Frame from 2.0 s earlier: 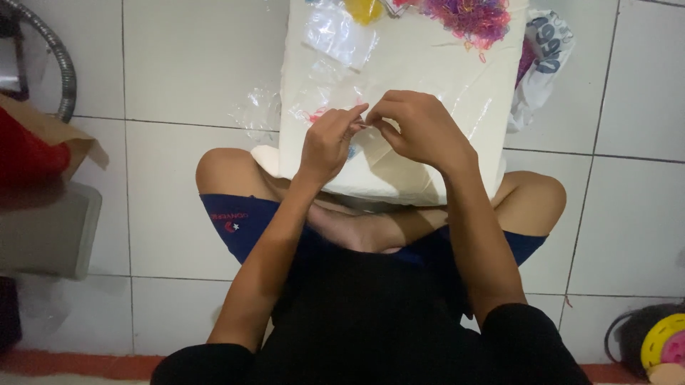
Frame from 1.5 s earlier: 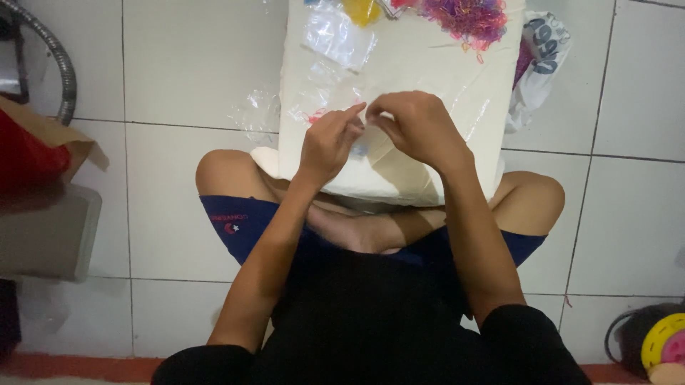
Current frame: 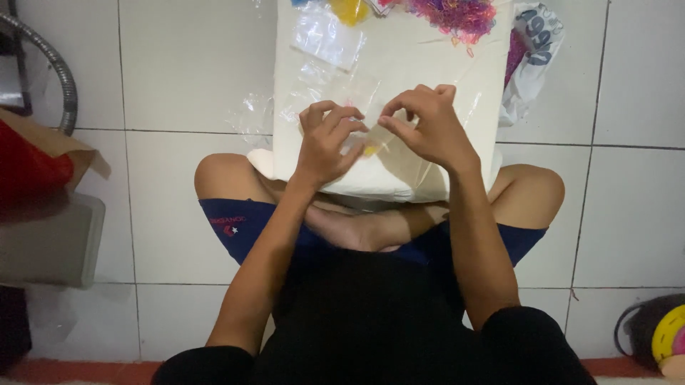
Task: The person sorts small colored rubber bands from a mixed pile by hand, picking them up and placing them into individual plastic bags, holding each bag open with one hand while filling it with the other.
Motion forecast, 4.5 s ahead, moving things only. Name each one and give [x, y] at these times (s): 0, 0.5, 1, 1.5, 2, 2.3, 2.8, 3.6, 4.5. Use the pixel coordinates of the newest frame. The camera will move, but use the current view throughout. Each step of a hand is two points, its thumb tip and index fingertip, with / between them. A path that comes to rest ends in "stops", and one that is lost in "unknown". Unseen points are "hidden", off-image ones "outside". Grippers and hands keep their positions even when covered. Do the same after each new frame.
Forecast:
clear bag of yellow rubber bands: [375, 139] [355, 130] [352, 132] [351, 134] [353, 139] [354, 139] [353, 138] [377, 123] [384, 110]
left hand: [367, 139]/[364, 132] [351, 129]/[355, 114] [349, 125]/[350, 123] [350, 126]/[350, 124] [356, 129]/[356, 129] [353, 129]/[357, 132] [353, 128]/[357, 130] [359, 131]/[358, 106] [367, 145]/[373, 129]
right hand: [379, 121]/[385, 120] [463, 46]/[467, 45] [459, 45]/[460, 48] [445, 56]/[446, 57] [388, 113]/[390, 112] [387, 114]/[388, 110] [384, 121]/[387, 121] [398, 101]/[399, 105] [451, 113]/[458, 103]

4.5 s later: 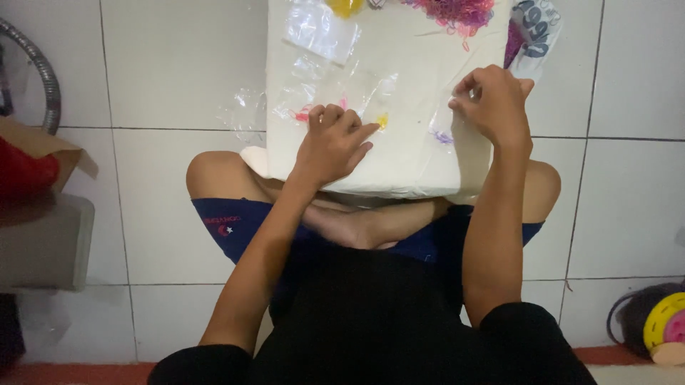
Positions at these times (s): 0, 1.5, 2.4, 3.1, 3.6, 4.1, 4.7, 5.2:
clear bag of purple rubber bands: [447, 124] [379, 138] stops
left hand: [366, 141]/[373, 124] [379, 134]/[375, 121] [379, 135]/[377, 123] stops
right hand: [452, 107]/[459, 97] [470, 20]/[477, 8] outside outside outside [456, 35]/[454, 31] [436, 28]/[434, 29] [444, 41]/[445, 39]

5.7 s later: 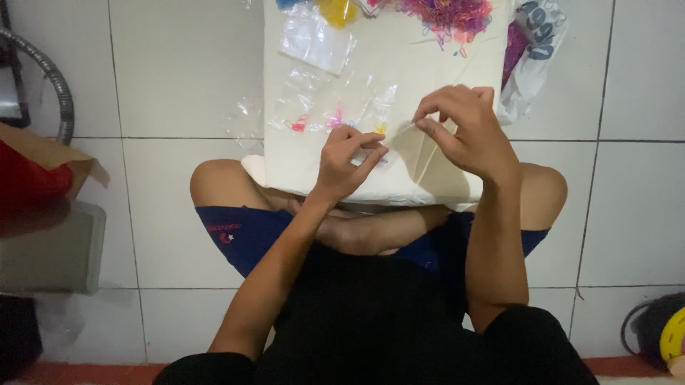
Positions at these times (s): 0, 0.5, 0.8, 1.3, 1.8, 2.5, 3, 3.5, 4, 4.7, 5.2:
clear bag of yellow rubber bands: [383, 114] [383, 114] [383, 114] [383, 114] [383, 114] [406, 132] stops
clear bag of purple rubber bands: [382, 153] [385, 153] [385, 153] [427, 144] hidden hidden [449, 133] stops
clear bag of red rubber bands: [301, 110] [301, 110] [301, 110] [301, 110] [301, 110] [300, 111] [267, 123] [310, 128] [322, 130] [322, 131] [318, 114]
small red rubber band: [462, 51] [462, 51] [462, 51] [462, 51] [462, 51] [462, 51] [465, 51] [458, 56] [340, 100] [331, 109] hidden
left hand: [383, 149]/[382, 138] [384, 149]/[385, 138] [386, 147]/[385, 137] [389, 144]/[378, 126] [390, 137]/[358, 104] [305, 110]/[294, 102] [273, 111]/[257, 101] [310, 120]/[299, 109] [323, 122]/[317, 114] [328, 123]/[318, 111] [309, 120]/[301, 100]
right hand: [417, 122]/[415, 122] [418, 125]/[415, 120] [413, 141]/[412, 126] [455, 101]/[447, 106] [431, 98]/[435, 77] [397, 125]/[394, 111] [468, 63]/[472, 49] [463, 62]/[459, 57] [350, 98]/[352, 98] [350, 110]/[342, 109] [358, 77]/[352, 62]

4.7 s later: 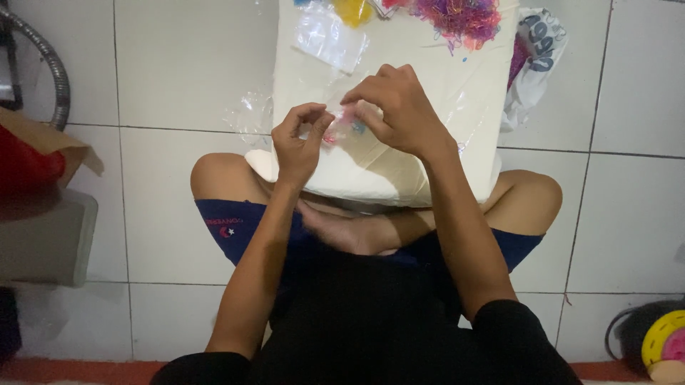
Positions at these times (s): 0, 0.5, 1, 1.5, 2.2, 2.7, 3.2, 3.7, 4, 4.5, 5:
clear bag of red rubber bands: [331, 126] [329, 108] [308, 97] stops
clear bag of pink rubber bands: [347, 109] [347, 109] [346, 109] [363, 115] [349, 117] [344, 124] [336, 124] stops
left hand: [332, 121]/[323, 108] [313, 116]/[307, 96] [297, 113]/[281, 89] [310, 126]/[291, 88] [338, 120]/[339, 116] [343, 123]/[334, 117] [332, 119]/[324, 112] stops
right hand: [356, 108]/[348, 107] [366, 75]/[361, 60] [343, 112]/[350, 68] [368, 102]/[371, 82] [367, 98]/[373, 98] [352, 112]/[357, 115] [448, 53]/[452, 48] [446, 38]/[448, 37] [434, 44]/[434, 43] [429, 51]/[425, 51] [449, 42]/[452, 38]

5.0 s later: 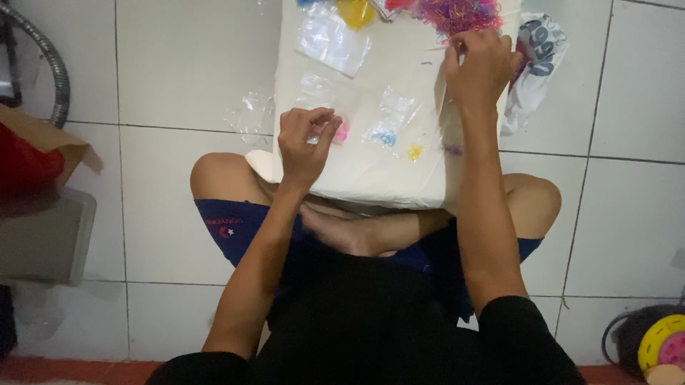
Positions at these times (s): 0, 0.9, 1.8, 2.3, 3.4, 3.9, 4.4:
clear bag of blue rubber bands: [392, 120] [392, 120] [392, 120] [392, 120] [359, 137] stops
clear bag of pink rubber bands: [340, 126] [343, 127] [348, 130] [358, 119] [354, 107] stops
small blue rubber band: [469, 63] [469, 63] [469, 63] [469, 63] hidden [465, 64] [374, 124]
left hand: [338, 120]/[330, 114] [341, 123]/[334, 111] [348, 129]/[343, 115] [350, 130]/[341, 108] [357, 133]/[354, 133] [355, 132]/[354, 131] [361, 134]/[357, 134]
right hand: [453, 45]/[456, 42] [452, 53]/[454, 53] [369, 117]/[369, 113] [372, 84]/[370, 79] [427, 82]/[433, 64] [467, 62]/[467, 65] [380, 123]/[381, 121]

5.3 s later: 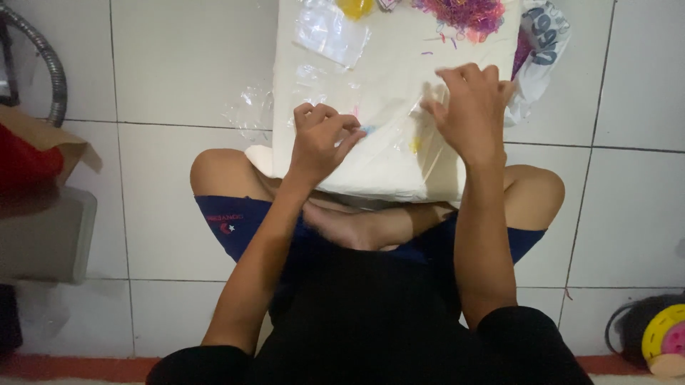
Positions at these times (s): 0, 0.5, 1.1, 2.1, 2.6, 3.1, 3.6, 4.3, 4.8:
clear bag of yellow rubber bands: [418, 128] [416, 133] [383, 143] [368, 135] [367, 138] [373, 136] [421, 116] stops
clear bag of purple rubber bands: [455, 128] [455, 128] [455, 128] [455, 128] [455, 128] [455, 128] [455, 128] [454, 138] [398, 150]
left hand: [362, 127]/[358, 121] [371, 143]/[370, 123] [376, 139]/[369, 139] [364, 134]/[360, 133] [368, 130]/[364, 131] [368, 130]/[364, 132] [368, 139]/[368, 125] [371, 140]/[370, 134] [403, 144]/[400, 139]
right hand: [427, 104]/[436, 75] [420, 114]/[421, 111] [396, 130]/[399, 128] [477, 54]/[474, 53] [424, 90]/[427, 86] [397, 108]/[399, 113] [453, 84]/[449, 75] [476, 125]/[477, 115] [430, 84]/[428, 69]

